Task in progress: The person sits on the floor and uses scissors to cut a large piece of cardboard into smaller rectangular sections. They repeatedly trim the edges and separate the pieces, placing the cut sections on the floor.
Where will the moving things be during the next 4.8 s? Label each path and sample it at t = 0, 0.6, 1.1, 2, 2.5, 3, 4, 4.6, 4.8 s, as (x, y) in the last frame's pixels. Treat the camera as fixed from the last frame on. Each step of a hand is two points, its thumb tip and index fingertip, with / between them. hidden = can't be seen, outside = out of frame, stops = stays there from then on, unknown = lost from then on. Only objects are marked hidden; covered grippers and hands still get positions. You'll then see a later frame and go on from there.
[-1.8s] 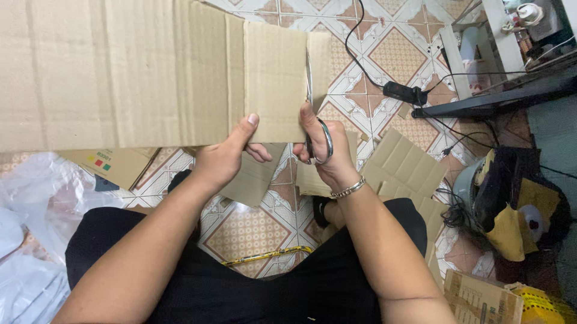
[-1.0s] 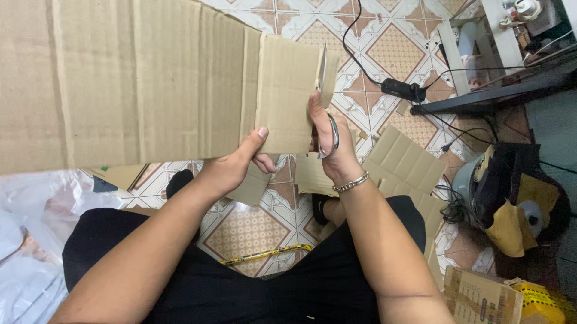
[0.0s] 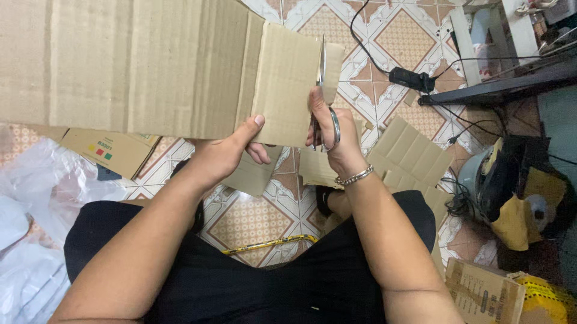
large cardboard sheet: (158, 70) (164, 78) (156, 78) (136, 86) (111, 83) (127, 87) (129, 91) (132, 90) (130, 102)
metal scissors: (322, 95) (325, 89) (315, 97) (308, 98) (310, 113) (284, 119) (287, 118) (285, 118) (291, 115)
left hand: (259, 117)/(264, 127) (265, 125)/(271, 135) (266, 128)/(273, 135) (247, 106)/(265, 116) (227, 91)/(238, 95) (244, 103)/(255, 101) (250, 104)/(259, 105) (254, 108)/(261, 116) (263, 117)/(270, 117)
right hand: (317, 92)/(309, 126) (324, 76)/(307, 106) (315, 84)/(288, 101) (282, 111)/(288, 116) (296, 119)/(302, 136) (274, 132)/(278, 147) (278, 124)/(283, 155) (285, 118)/(279, 156) (299, 108)/(283, 151)

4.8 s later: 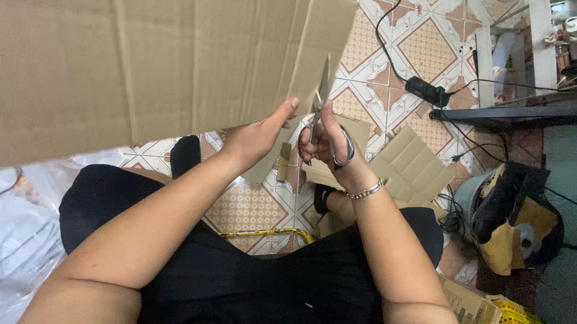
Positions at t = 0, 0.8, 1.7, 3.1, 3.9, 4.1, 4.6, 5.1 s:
large cardboard sheet: (162, 67) (170, 56) (196, 49) (180, 46) (179, 52) (181, 57) (188, 70) (230, 99)
metal scissors: (321, 108) (326, 102) (322, 105) (329, 101) (331, 94) (344, 91) (344, 90) (320, 117)
left hand: (293, 105)/(298, 107) (293, 112)/(293, 116) (287, 106)/(292, 106) (294, 120)/(293, 116) (295, 123)/(297, 125) (297, 132)/(300, 133) (301, 141)/(303, 138) (295, 130)/(294, 130)
right hand: (331, 103)/(306, 143) (338, 94)/(308, 137) (339, 91)/(300, 143) (348, 86)/(301, 136) (326, 91)/(313, 127) (350, 83)/(321, 119) (346, 80)/(309, 101) (313, 104)/(310, 129)

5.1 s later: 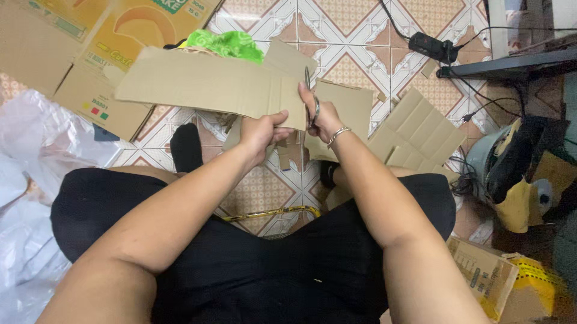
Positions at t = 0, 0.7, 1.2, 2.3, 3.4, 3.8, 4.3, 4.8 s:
large cardboard sheet: (212, 86) (201, 41) (124, 11) (138, 19) (110, 21) (117, 14) (137, 23) (167, 25)
metal scissors: (309, 95) (351, 53) (318, 96) (303, 84) (315, 96) (314, 101) (305, 81) (299, 80)
left hand: (285, 112)/(284, 112) (264, 83)/(265, 81) (222, 43)/(231, 45) (245, 62)/(252, 65) (218, 44)/(206, 35) (225, 48)/(221, 43) (249, 70)/(254, 76) (237, 69)/(251, 75)
right hand: (300, 82)/(301, 109) (318, 71)/(324, 78) (310, 101)/(299, 118) (292, 85)/(289, 126) (322, 91)/(318, 134) (327, 86)/(322, 138) (318, 69)/(307, 122) (304, 82)/(287, 119)

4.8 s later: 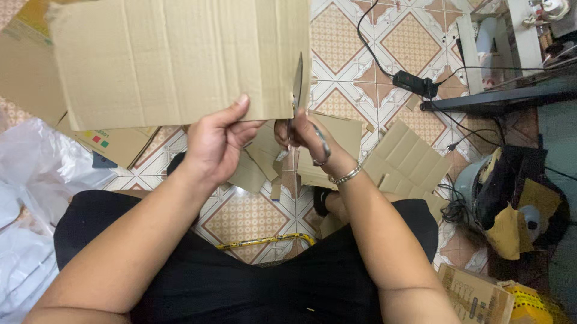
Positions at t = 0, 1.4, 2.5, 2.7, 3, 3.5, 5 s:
large cardboard sheet: (180, 61) (165, 75) (117, 65) (127, 65) (132, 68) (155, 59) (158, 75)
metal scissors: (297, 108) (301, 115) (284, 146) (326, 114) (310, 122) (317, 122) (309, 105)
left hand: (241, 98)/(253, 103) (270, 115)/(268, 113) (225, 80)/(215, 74) (246, 96)/(239, 94) (252, 98)/(246, 95) (246, 98)/(241, 84) (278, 125)/(277, 122)
right hand: (301, 110)/(286, 143) (295, 111)/(296, 153) (282, 155)/(292, 184) (340, 108)/(325, 149) (325, 109)/(319, 158) (343, 111)/(331, 160) (320, 99)/(293, 137)

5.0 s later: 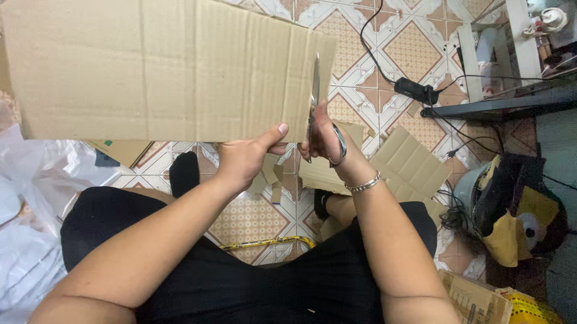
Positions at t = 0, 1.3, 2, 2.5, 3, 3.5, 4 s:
large cardboard sheet: (167, 74) (163, 83) (162, 84) (168, 88) (170, 90) (187, 93) (197, 95)
metal scissors: (315, 106) (324, 108) (326, 107) (336, 100) (331, 104) (314, 118) (324, 113)
left hand: (283, 125)/(282, 123) (287, 135)/(287, 133) (292, 138)/(291, 137) (297, 145)/(298, 147) (291, 152)/(292, 145) (283, 149)/(278, 139) (290, 157)/(287, 147)
right hand: (326, 100)/(298, 137) (319, 106)/(305, 142) (317, 103)/(313, 142) (332, 91)/(320, 131) (336, 89)/(302, 123) (311, 110)/(312, 143) (331, 97)/(300, 121)

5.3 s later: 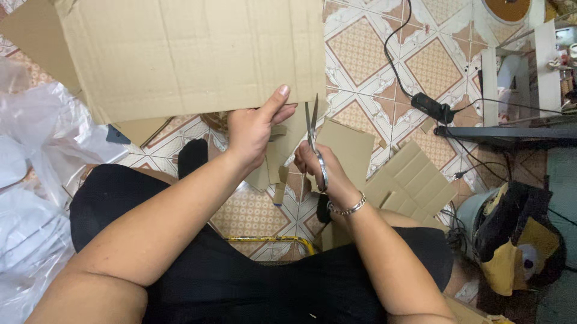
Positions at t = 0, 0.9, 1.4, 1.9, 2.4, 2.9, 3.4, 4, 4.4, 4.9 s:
large cardboard sheet: (198, 54) (208, 62) (207, 61) (192, 62) (247, 68) (189, 48) (193, 40) (250, 63) (198, 48) (212, 48)
metal scissors: (313, 142) (320, 130) (320, 129) (320, 126) (319, 143) (314, 132) (359, 121) (368, 132) (354, 122) (328, 137)
left hand: (282, 89)/(284, 84) (295, 104)/(298, 106) (295, 107)/(296, 109) (297, 108)/(294, 107) (292, 113)/(297, 121) (274, 86)/(270, 79) (273, 83)/(274, 84) (292, 106)/(301, 109) (280, 88)/(284, 88) (287, 96)/(288, 95)
right hand: (304, 140)/(300, 163) (305, 131)/(309, 168) (309, 129)/(311, 168) (328, 123)/(311, 164) (294, 138)/(300, 128) (307, 153)/(318, 157) (318, 132)/(339, 133) (327, 114)/(342, 117) (344, 129)/(334, 143) (335, 141)/(319, 163)

